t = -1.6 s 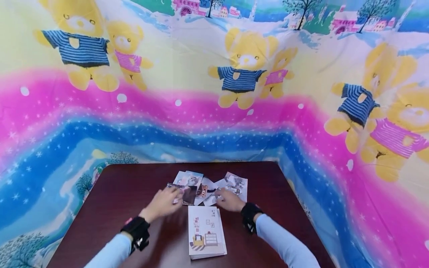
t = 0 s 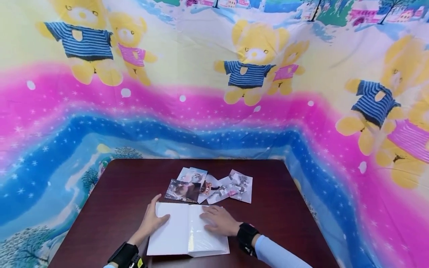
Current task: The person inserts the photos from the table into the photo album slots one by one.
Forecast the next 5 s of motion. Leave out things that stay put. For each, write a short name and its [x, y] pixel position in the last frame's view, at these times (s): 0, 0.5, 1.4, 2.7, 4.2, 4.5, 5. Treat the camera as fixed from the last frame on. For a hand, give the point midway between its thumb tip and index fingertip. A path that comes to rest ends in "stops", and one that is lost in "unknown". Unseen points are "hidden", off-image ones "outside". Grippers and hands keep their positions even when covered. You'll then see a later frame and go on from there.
dark cat photo: [183, 191] [183, 191] [183, 190] [190, 196] [205, 185] [206, 187] [207, 190]
left hand: [164, 206] [170, 219] [170, 195] [179, 197] [202, 222] stops
right hand: [202, 223] [211, 223] [211, 222] [200, 195] [214, 185] [215, 188] [217, 188]

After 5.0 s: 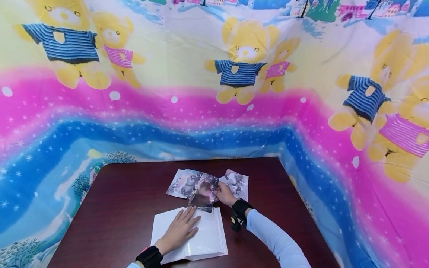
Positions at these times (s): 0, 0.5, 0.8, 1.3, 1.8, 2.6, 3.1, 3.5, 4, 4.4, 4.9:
dark cat photo: [203, 192] [203, 192] [203, 196] [200, 197] [200, 202] [200, 227] [194, 227] hidden hidden hidden hidden
left hand: [198, 223] [199, 222] [199, 222] [199, 234] [195, 248] [195, 247] [189, 222] [162, 210] [166, 222] [177, 219] [178, 191]
right hand: [213, 189] [213, 190] [211, 194] [208, 181] [206, 187] [202, 203] [196, 196] [176, 227] [203, 216] [207, 211] [203, 213]

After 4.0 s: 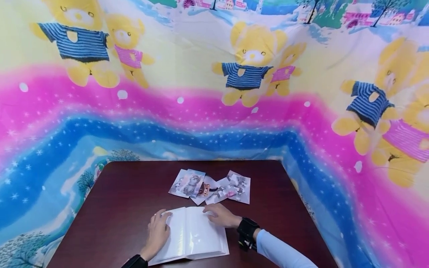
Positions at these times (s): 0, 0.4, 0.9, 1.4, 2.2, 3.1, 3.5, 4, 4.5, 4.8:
pastel gray kitten photo: [192, 183] [192, 183] [192, 183] [192, 182] [193, 184] [199, 213] [203, 187] [202, 185] [203, 191] [203, 193]
left hand: [169, 220] [180, 217] [181, 190] [180, 192] [182, 197] [188, 210] [199, 223] stops
right hand: [206, 216] [209, 211] [205, 213] [213, 214] [207, 194] [205, 200] [216, 181] [214, 179] stops

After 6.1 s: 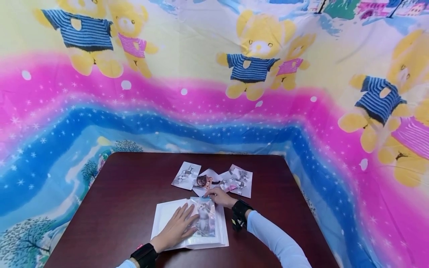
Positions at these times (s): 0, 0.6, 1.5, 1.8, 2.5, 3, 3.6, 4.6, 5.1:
pale gray-and-white cat photo: [186, 176] [186, 176] [186, 176] [186, 176] [186, 176] [189, 174] [186, 174] [198, 183] [199, 194]
left hand: [198, 224] [197, 223] [166, 201] [170, 213] [181, 189] [185, 186] [176, 179] [186, 195] [186, 191]
right hand: [207, 197] [205, 199] [183, 214] [201, 206] [209, 210] [216, 210] [217, 211] [207, 190] [209, 203]

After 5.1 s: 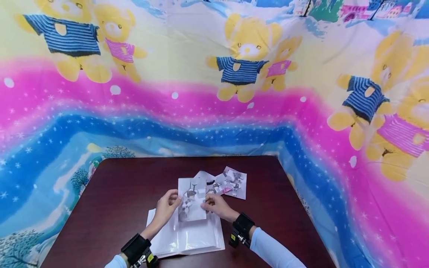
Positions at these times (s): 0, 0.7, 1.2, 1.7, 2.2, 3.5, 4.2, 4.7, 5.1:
pale gray-and-white cat photo: [192, 199] [201, 189] [195, 183] [196, 185] [200, 187] [198, 187] [197, 189] [197, 190] [195, 196]
left hand: [180, 196] [192, 215] [197, 225] [197, 226] [197, 225] stops
right hand: [203, 207] [214, 184] [210, 179] [209, 182] [214, 184] [206, 175] [204, 181] [204, 180] [200, 181]

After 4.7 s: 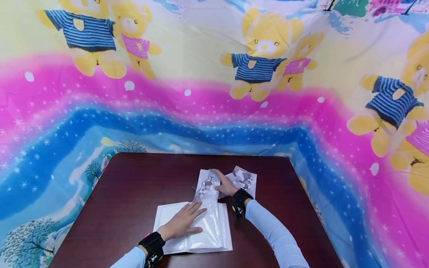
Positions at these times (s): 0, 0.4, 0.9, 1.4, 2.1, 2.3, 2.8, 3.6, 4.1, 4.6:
pale gray-and-white cat photo: [206, 189] [204, 195] [203, 201] [204, 217] [201, 221] hidden hidden hidden hidden hidden
left hand: [204, 220] [204, 221] [198, 230] [197, 232] [195, 222] [185, 202] [168, 210] [191, 195] [200, 186] [196, 190]
right hand: [213, 179] [210, 180] [207, 184] [206, 197] [203, 192] [195, 194] [187, 216] [210, 208] [220, 212] [221, 212]

